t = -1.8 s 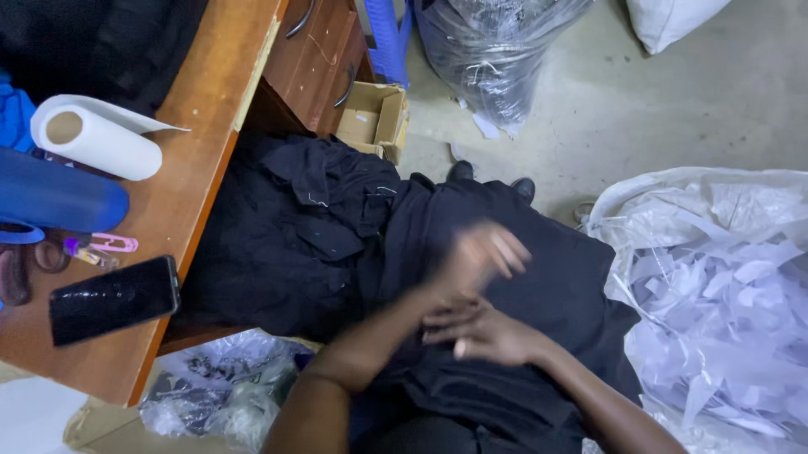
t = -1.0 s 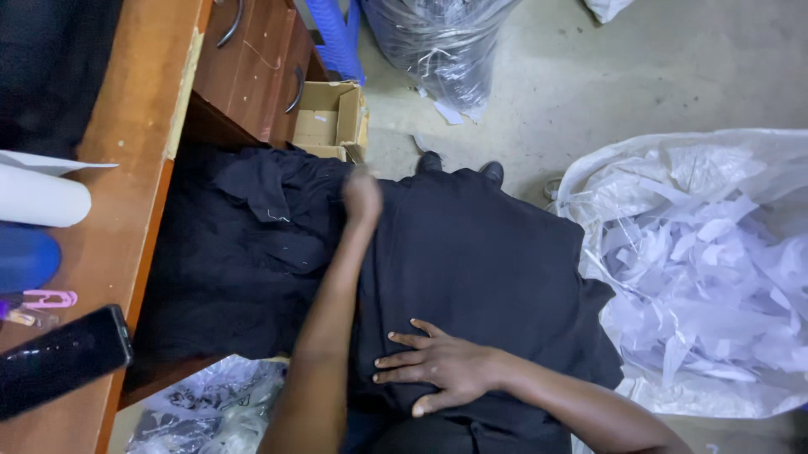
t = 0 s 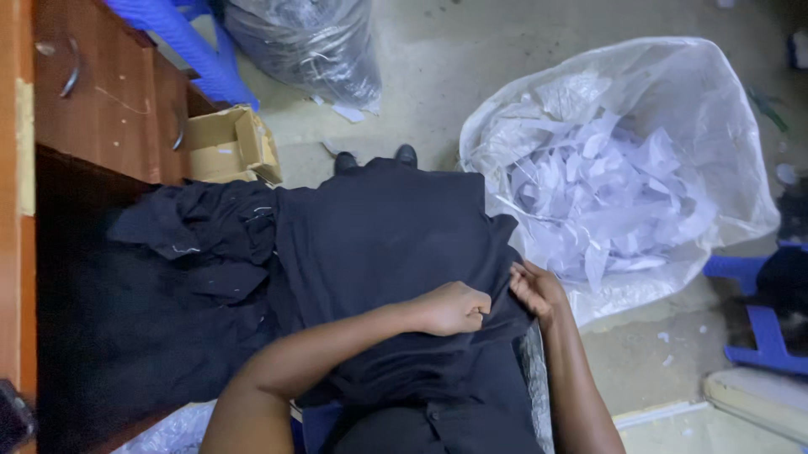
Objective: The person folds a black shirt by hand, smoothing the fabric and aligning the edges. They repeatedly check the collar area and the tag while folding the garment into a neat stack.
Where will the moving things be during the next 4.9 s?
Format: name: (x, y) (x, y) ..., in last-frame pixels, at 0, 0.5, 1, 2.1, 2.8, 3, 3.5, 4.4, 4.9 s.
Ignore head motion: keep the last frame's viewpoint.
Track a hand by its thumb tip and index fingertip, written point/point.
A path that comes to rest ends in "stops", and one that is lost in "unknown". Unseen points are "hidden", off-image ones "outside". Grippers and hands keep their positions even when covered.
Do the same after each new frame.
black polo shirt: (208, 230) (208, 230) (208, 230) (210, 226) (367, 184) (365, 158) (306, 183) (375, 169) (394, 215)
stack of black shirts: (398, 265) (400, 253) (402, 258) (355, 358) stops
left hand: (483, 323)/(473, 324) (492, 335)/(484, 336) (495, 341)/(482, 335) (140, 234)/(99, 228) (347, 256)/(332, 213) (237, 196)/(244, 171) (289, 207)/(291, 210) (169, 232)/(173, 209) (314, 244)/(312, 213)
right hand: (519, 266)/(513, 268) (519, 291)/(507, 285) (574, 251)/(592, 241) (369, 362)/(341, 343) (432, 147)/(393, 145) (450, 123)/(444, 105) (394, 181)/(385, 198) (476, 173)/(468, 168) (472, 222)/(469, 222)

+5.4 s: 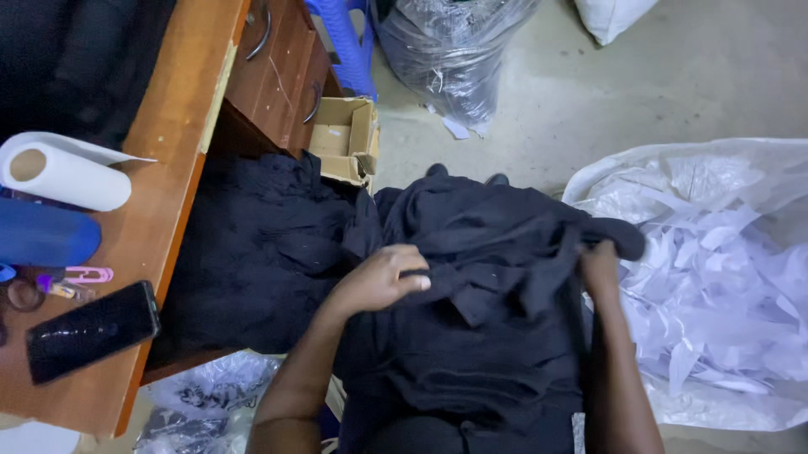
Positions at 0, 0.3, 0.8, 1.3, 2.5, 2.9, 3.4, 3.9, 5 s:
black polo shirt: (482, 246) (480, 243) (475, 246) (467, 250) (471, 250) (469, 246) (471, 255) (470, 253) (472, 267)
left hand: (428, 290)/(425, 284) (427, 281)/(425, 276) (426, 297)/(428, 288) (450, 309)/(451, 306) (480, 320)/(471, 319) (480, 320)/(469, 322) (456, 346)/(452, 339) (427, 292)/(418, 292) (374, 304)/(389, 307)
right hand: (579, 262)/(593, 250) (494, 311)/(488, 293) (502, 310)/(506, 311) (508, 324)/(495, 315) (486, 316)/(478, 304) (481, 312)/(484, 304) (500, 358)/(492, 341) (492, 321)/(496, 310) (543, 348)/(533, 339)

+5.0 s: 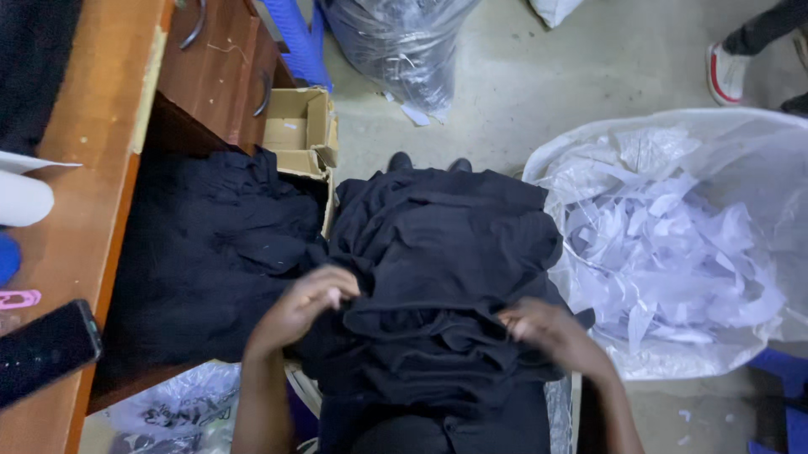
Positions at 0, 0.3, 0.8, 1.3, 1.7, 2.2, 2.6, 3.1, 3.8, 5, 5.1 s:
black polo shirt: (442, 252) (447, 255) (432, 258) (411, 254) (419, 235) (416, 234) (407, 232) (439, 139) (428, 179) (443, 263) (443, 262)
left hand: (343, 298)/(360, 299) (355, 307)/(362, 304) (352, 320)/(356, 310) (234, 289)/(247, 279) (257, 268)/(265, 254) (240, 259)/(244, 246) (228, 265)/(235, 251) (270, 84)/(284, 72) (287, 248)/(310, 233) (354, 260)/(353, 272) (350, 187)/(353, 199)
right hand: (514, 327)/(505, 319) (508, 314)/(507, 308) (519, 312)/(512, 305) (495, 314)/(494, 313) (474, 307)/(474, 296) (483, 304)/(482, 298) (532, 295)/(524, 282) (596, 99)/(602, 115) (608, 236)/(597, 243) (538, 274)/(529, 287) (537, 226)/(544, 225)

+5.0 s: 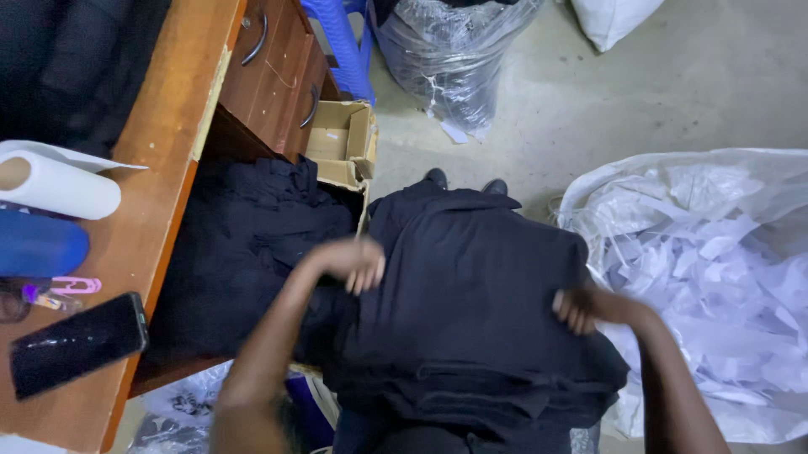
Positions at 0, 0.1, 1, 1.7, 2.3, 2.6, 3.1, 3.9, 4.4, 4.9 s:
stack of black shirts: (473, 385) (473, 385) (462, 277) (465, 331) (461, 338) (470, 330) (465, 338) stops
left hand: (381, 277)/(379, 288) (383, 204)/(385, 216) (388, 175)/(378, 172) (360, 300)/(354, 311) (399, 337)/(406, 315) (444, 326)/(445, 316) (432, 413)/(424, 404) (443, 440)/(437, 422) (442, 349)/(439, 346) (445, 368)/(436, 369)
right hand: (568, 309)/(558, 321) (569, 258)/(578, 257) (558, 202)/(582, 197) (551, 321)/(571, 312) (524, 319)/(499, 312) (449, 347)/(454, 329) (462, 329)/(457, 337) (443, 348)/(469, 350) (440, 369)/(459, 354) (437, 381)/(457, 355)

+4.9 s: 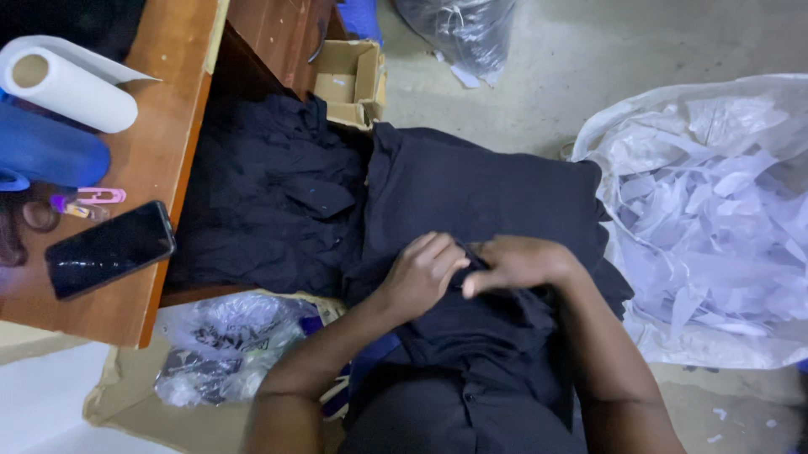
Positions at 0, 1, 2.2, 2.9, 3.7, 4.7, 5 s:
left hand: (467, 274)/(457, 277) (453, 342)/(448, 323) (453, 340)/(443, 330) (453, 359)/(444, 334) (464, 259)/(456, 262) (470, 368)/(459, 353) (476, 291)/(467, 301)
right hand: (458, 290)/(476, 271) (470, 274)/(475, 267) (465, 274)/(467, 246) (459, 273)/(467, 239) (458, 285)/(472, 237) (459, 287)/(468, 241) (468, 282)/(474, 250)

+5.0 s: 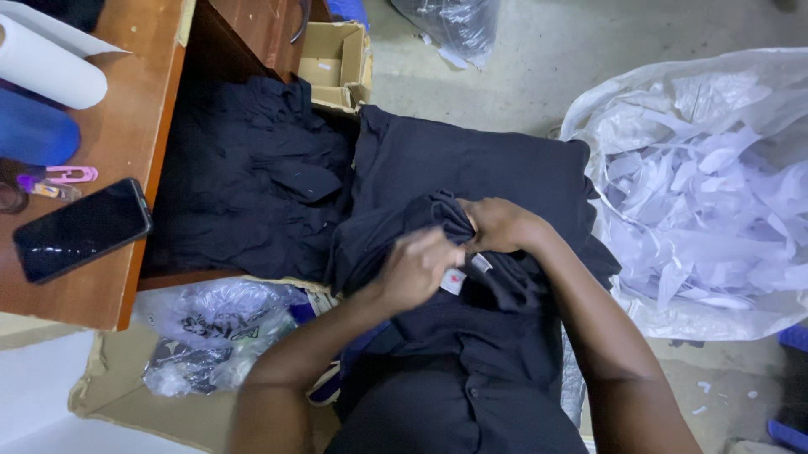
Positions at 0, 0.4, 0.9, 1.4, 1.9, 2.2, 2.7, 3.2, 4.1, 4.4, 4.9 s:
black polo shirt: (467, 177) (464, 190) (466, 193) (468, 183) (292, 120) (296, 139) stops
stack of black shirts: (467, 240) (465, 233) (468, 236) (465, 232) (467, 215) (460, 211) (461, 215) (470, 214) stops
left hand: (462, 263)/(454, 274) (450, 264)/(444, 255) (407, 267)/(406, 258) (415, 232)/(441, 222) (178, 208)/(164, 204) (273, 178)/(225, 174) (443, 259)/(445, 251) (447, 292)/(445, 278) (463, 235)/(456, 227) (448, 282)/(435, 279) (454, 295)/(438, 291)
right hand: (454, 257)/(460, 225) (455, 288)/(460, 228) (477, 273)/(470, 245) (468, 269)/(449, 256) (478, 284)/(458, 269) (484, 286)/(457, 272) (509, 181)/(457, 230) (442, 216)/(441, 223) (456, 245)/(457, 246) (445, 242)/(455, 245) (452, 240)/(453, 231)

